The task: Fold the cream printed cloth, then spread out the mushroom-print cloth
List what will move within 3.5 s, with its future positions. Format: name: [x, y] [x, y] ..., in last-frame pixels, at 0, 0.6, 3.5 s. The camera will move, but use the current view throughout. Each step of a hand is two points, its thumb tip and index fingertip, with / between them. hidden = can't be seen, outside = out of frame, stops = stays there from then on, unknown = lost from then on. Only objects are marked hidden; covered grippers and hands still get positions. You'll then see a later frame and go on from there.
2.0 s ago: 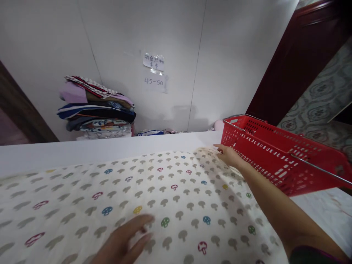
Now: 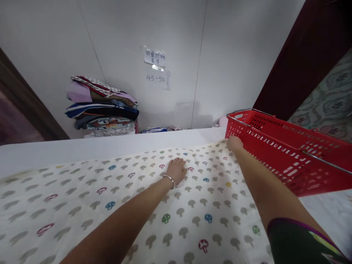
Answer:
cream mushroom-print cloth: [137, 199] [145, 202] [133, 210]
left hand: [186, 169]/[187, 164] [181, 159]/[177, 152] [36, 181]/[35, 177]
right hand: [228, 142]/[229, 142] [205, 153]/[205, 146] unknown

